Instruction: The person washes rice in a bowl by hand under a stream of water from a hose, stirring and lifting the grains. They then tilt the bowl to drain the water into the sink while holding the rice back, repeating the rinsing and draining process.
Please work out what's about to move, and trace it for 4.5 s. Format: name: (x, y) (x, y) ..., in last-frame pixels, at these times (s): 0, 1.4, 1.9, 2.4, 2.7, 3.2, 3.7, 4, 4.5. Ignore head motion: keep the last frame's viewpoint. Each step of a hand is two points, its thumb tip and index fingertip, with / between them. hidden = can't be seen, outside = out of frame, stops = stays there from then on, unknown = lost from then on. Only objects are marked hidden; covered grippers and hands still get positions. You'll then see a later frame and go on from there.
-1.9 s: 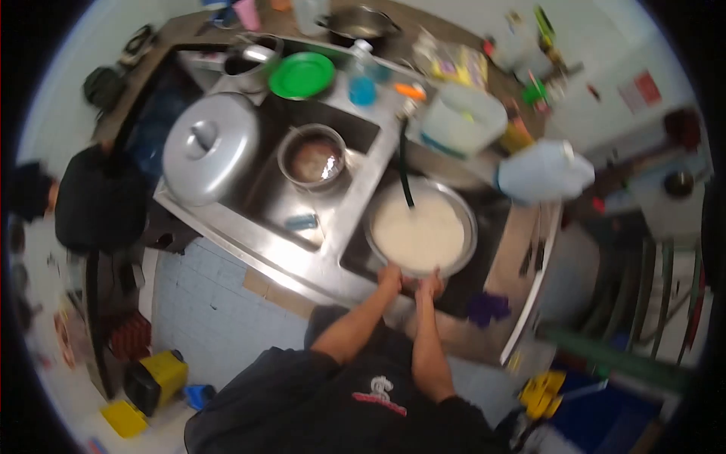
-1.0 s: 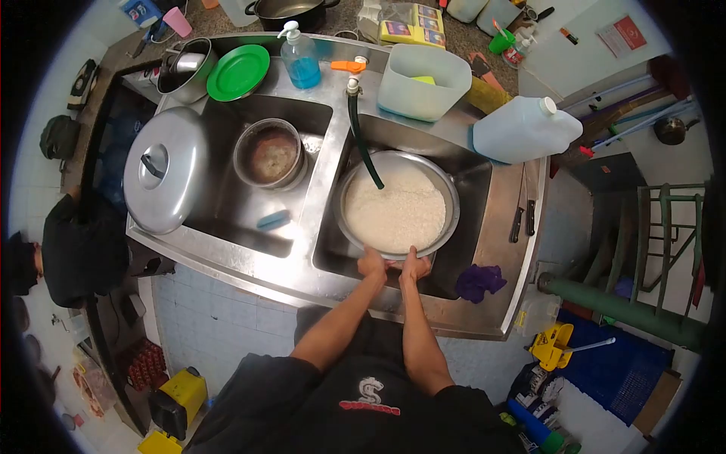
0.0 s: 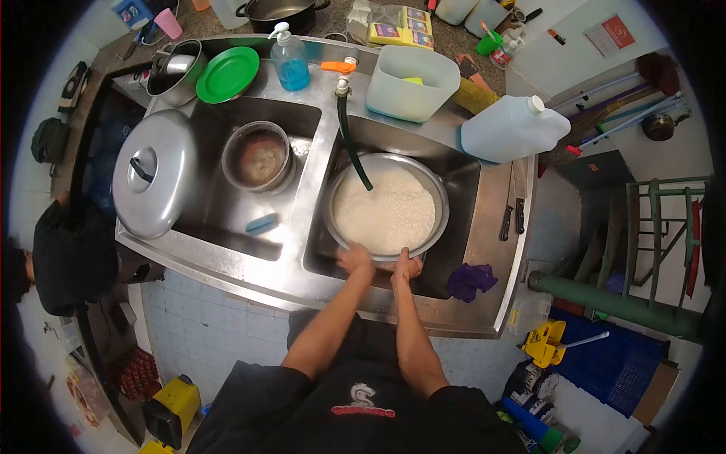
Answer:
left hand: (345, 242)/(344, 252) (340, 232)/(347, 235) (336, 233)/(346, 239) (344, 229)/(351, 232) (361, 266)/(364, 254) (370, 249)/(379, 248) (366, 246)/(377, 246) stops

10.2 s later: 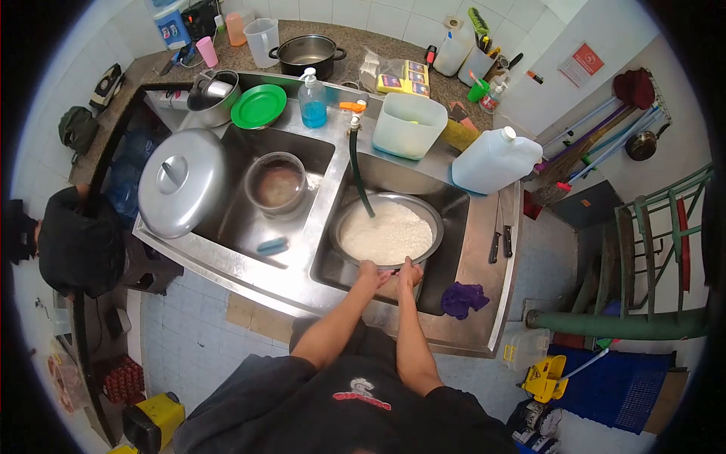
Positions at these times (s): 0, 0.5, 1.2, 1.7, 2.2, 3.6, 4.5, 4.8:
right hand: (408, 255)/(404, 266) (410, 252)/(406, 266) (405, 256)/(406, 268) (405, 258)/(408, 267) (405, 258)/(407, 267) (406, 255)/(407, 265) (408, 260)/(408, 270) (407, 275)/(408, 281)

